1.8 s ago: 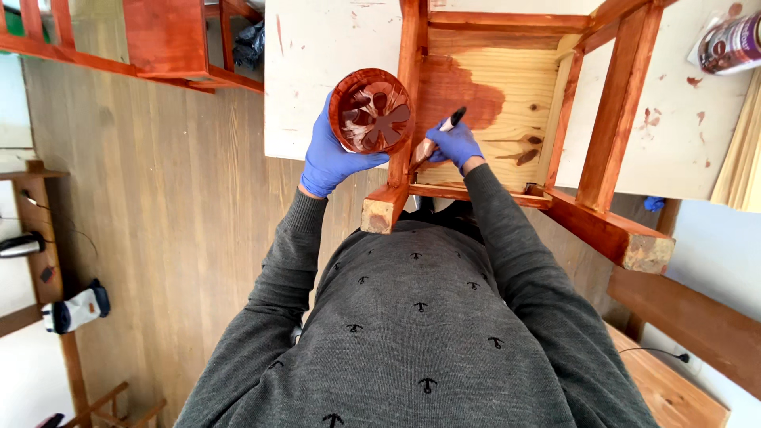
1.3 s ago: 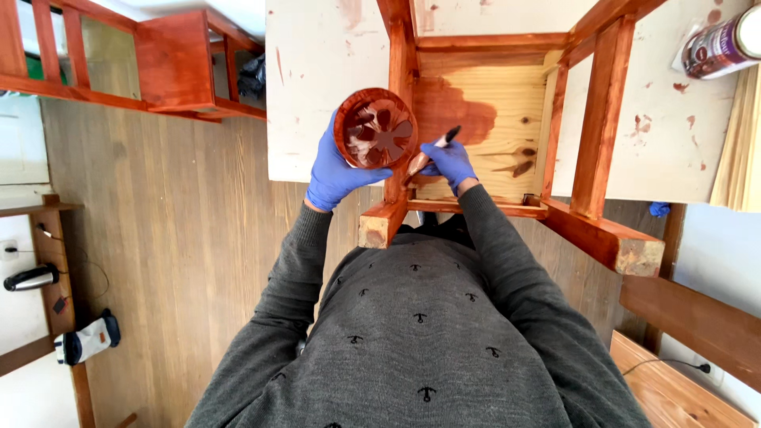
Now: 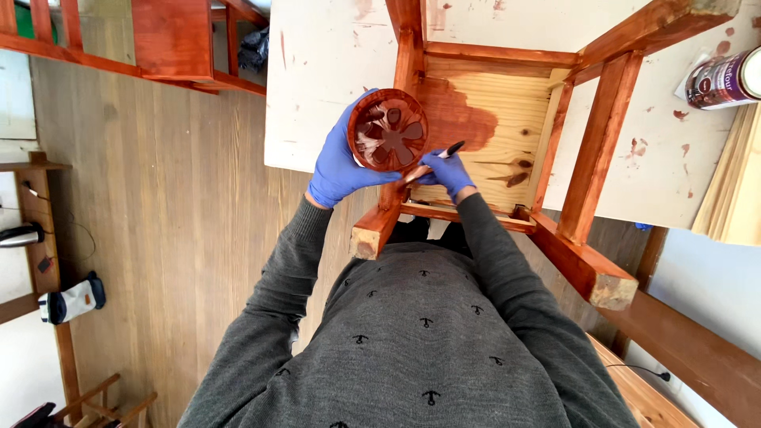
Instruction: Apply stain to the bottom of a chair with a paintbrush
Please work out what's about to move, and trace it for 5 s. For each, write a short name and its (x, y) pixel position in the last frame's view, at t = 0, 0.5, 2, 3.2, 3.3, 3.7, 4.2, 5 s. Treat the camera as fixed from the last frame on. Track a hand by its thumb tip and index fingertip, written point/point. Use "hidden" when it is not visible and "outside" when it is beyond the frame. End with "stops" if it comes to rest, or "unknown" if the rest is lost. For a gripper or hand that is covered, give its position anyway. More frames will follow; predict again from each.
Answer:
cut plastic bottle cup of stain: (388, 132) (389, 130) (355, 140) (355, 146) (351, 144) (345, 145) (349, 142) (410, 144)
paintbrush with black-tipped handle: (430, 163) (429, 166) (452, 104) (470, 80) (470, 79) (469, 93) (481, 96) (479, 204)
left hand: (401, 178)/(380, 96) (406, 183)/(378, 93) (371, 183)/(340, 108) (367, 190)/(335, 109) (365, 191)/(333, 108) (353, 182)/(328, 107) (368, 189)/(337, 106) (415, 190)/(408, 97)
right hand: (420, 159)/(423, 160) (419, 157)/(421, 158) (441, 93)/(453, 94) (454, 75)/(456, 71) (456, 73)/(458, 72) (458, 87)/(460, 83) (478, 87)/(479, 85) (461, 189)/(479, 187)

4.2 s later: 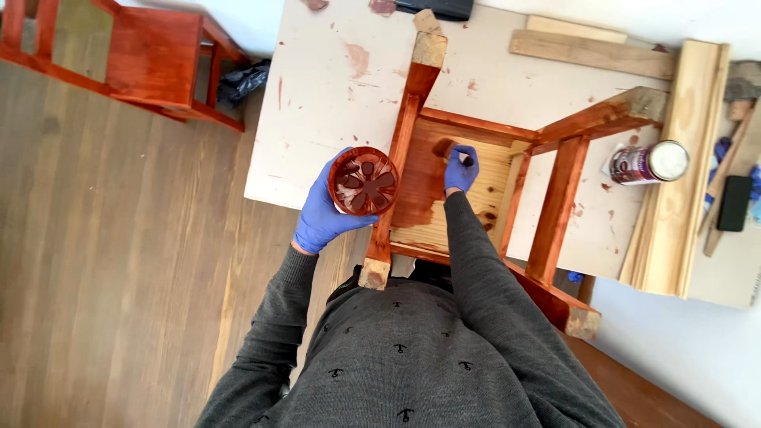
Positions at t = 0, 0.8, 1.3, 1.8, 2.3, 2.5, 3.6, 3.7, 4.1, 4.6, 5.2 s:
cut plastic bottle cup of stain: (364, 182) (422, 190) (441, 199) (429, 185) (387, 150) (384, 154) (371, 168) (370, 168) (381, 172) (392, 169) (375, 164)
paintbrush with black-tipped handle: (457, 156) (497, 243) (476, 212) (500, 215) (498, 184) (490, 160) (467, 147) (493, 152) (465, 142) (473, 143) (461, 151)
left hand: (379, 226)/(354, 149) (422, 230)/(424, 150) (446, 240)/(450, 158) (434, 226)/(433, 144) (390, 194)/(381, 110) (382, 199)/(380, 113) (361, 206)/(364, 126) (361, 208)/(364, 127) (370, 209)/(372, 126) (377, 207)/(385, 119) (371, 204)/(366, 125)
right hand: (454, 148)/(455, 147) (481, 230)/(497, 228) (453, 201)/(461, 201) (474, 197)/(489, 192) (503, 173)/(510, 174) (489, 151)/(492, 156) (462, 140)/(465, 149) (487, 143)/(489, 150) (463, 135)/(466, 138) (472, 132)/(472, 139) (466, 147)/(465, 138)

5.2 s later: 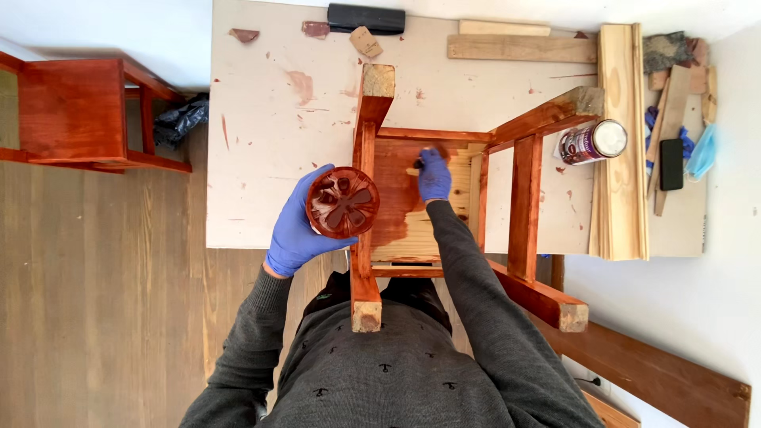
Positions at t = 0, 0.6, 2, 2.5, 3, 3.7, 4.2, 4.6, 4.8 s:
cut plastic bottle cup of stain: (342, 203) (336, 208) (353, 211) (361, 215) (360, 211) (354, 207) (356, 209) (369, 210) (360, 206)
paintbrush with black-tipped handle: (420, 163) (450, 155) (423, 169) (451, 170) (447, 178) (426, 182) (424, 178) (434, 173) (464, 163)
left hand: (347, 245)/(326, 165) (341, 246)/(318, 168) (352, 253)/(337, 171) (369, 254)/(354, 173) (353, 253)/(345, 167) (344, 245)/(341, 163) (358, 253)/(346, 170) (377, 234)/(359, 167) (360, 249)/(350, 167)
right hand: (424, 158)/(421, 150) (444, 148)/(446, 153) (416, 168)/(415, 168) (451, 172)/(447, 172) (441, 171)/(448, 172) (419, 176)/(422, 180) (422, 178)/(422, 179) (429, 167)/(430, 169) (455, 169)/(464, 161)

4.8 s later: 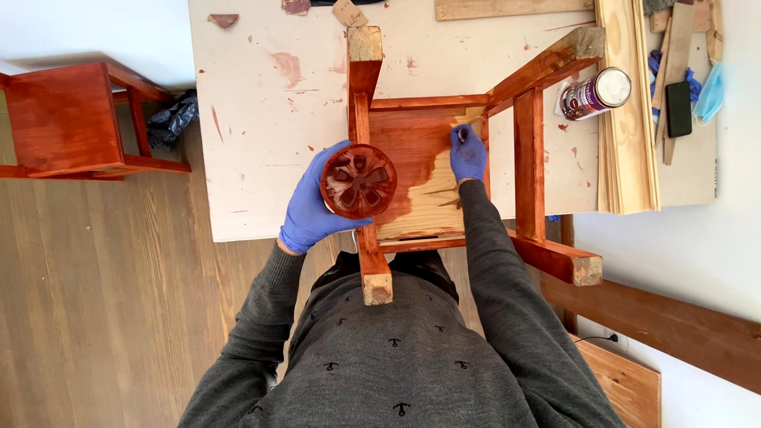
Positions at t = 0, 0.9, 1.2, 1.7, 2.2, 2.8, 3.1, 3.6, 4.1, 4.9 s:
cut plastic bottle cup of stain: (358, 182) (350, 177) (360, 178) (392, 181) (417, 180) (414, 171) (415, 171) (366, 155) (356, 166) (364, 170)
paintbrush with black-tipped handle: (463, 131) (455, 140) (423, 151) (518, 189) (449, 196) (439, 193) (465, 189) (496, 179) (447, 182) (419, 186)
left hand: (363, 225)/(344, 143) (355, 225)/(335, 141) (366, 222)/(346, 140) (398, 217)/(384, 140) (424, 215)/(419, 142) (424, 214)/(415, 137) (422, 209)/(414, 134) (380, 192)/(348, 122) (370, 201)/(338, 132) (370, 220)/(344, 131)
right hand: (453, 138)/(463, 128) (445, 133)/(447, 145) (424, 152)/(420, 152) (512, 181)/(512, 177) (433, 194)/(430, 189) (424, 188)/(419, 184) (438, 186)/(436, 183) (502, 177)/(506, 173) (442, 173)/(445, 176) (415, 178)/(418, 177)

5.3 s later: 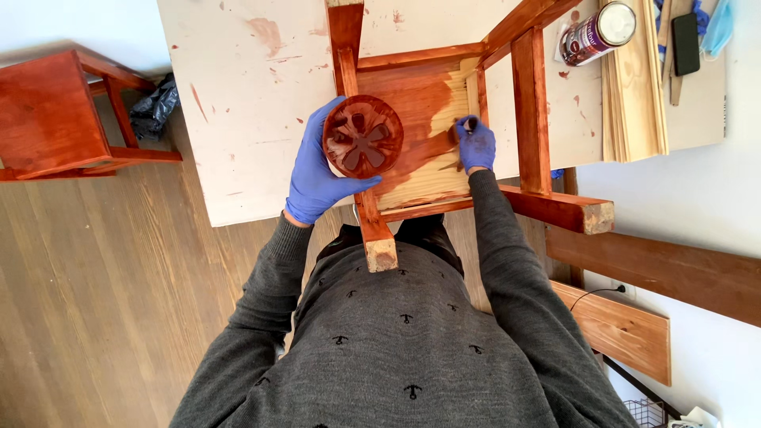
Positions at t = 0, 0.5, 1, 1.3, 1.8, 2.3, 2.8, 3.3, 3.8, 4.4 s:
cut plastic bottle cup of stain: (363, 138) (361, 138) (358, 137) (352, 139) (353, 135) (352, 140) (363, 135) (380, 137) (382, 138) (385, 130)
paintbrush with black-tipped handle: (465, 127) (451, 131) (429, 133) (468, 108) (434, 126) (416, 132) (461, 139) (429, 169) (433, 166) (431, 157)
left hand: (376, 200)/(341, 95) (380, 169)/(338, 100) (382, 186)/(349, 101) (373, 187)/(342, 99) (367, 169)/(332, 96) (369, 188)/(336, 106) (371, 190)/(347, 101) (391, 176)/(363, 100) (393, 176)/(364, 103) (411, 186)/(380, 102)
right hand: (459, 116)/(461, 127) (439, 127)/(446, 131) (419, 133)/(420, 127) (463, 101)/(464, 109) (422, 120)/(428, 127) (415, 134)/(412, 135) (451, 139)/(448, 141) (423, 167)/(423, 172) (427, 170)/(425, 168) (427, 157)/(426, 158)

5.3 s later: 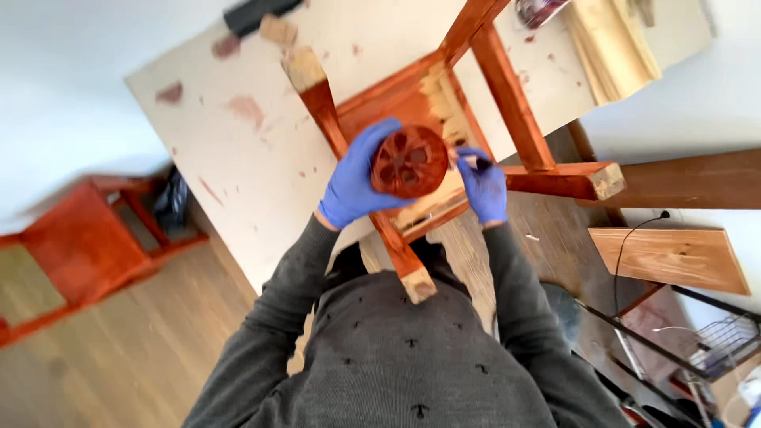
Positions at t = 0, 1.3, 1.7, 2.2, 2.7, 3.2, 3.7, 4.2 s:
cut plastic bottle cup of stain: (409, 162) (413, 143) (399, 141) (403, 138) (411, 149) (414, 148) (411, 147) (399, 128)
paintbrush with black-tipped handle: (466, 160) (470, 190) (458, 205) (448, 202) (428, 183) (439, 184) (455, 183) (508, 185)
left hand: (415, 206)/(399, 125) (417, 180)/(422, 117) (401, 182)/(420, 112) (398, 179)/(420, 109) (399, 187)/(429, 119) (400, 184)/(429, 116) (400, 181)/(426, 114) (390, 168)/(394, 87)
right hand: (455, 155)/(455, 149) (456, 184)/(467, 172) (442, 199)/(456, 186) (433, 197)/(446, 188) (416, 179)/(430, 168) (425, 178)/(439, 165) (445, 182)/(457, 169) (509, 189)/(512, 178)

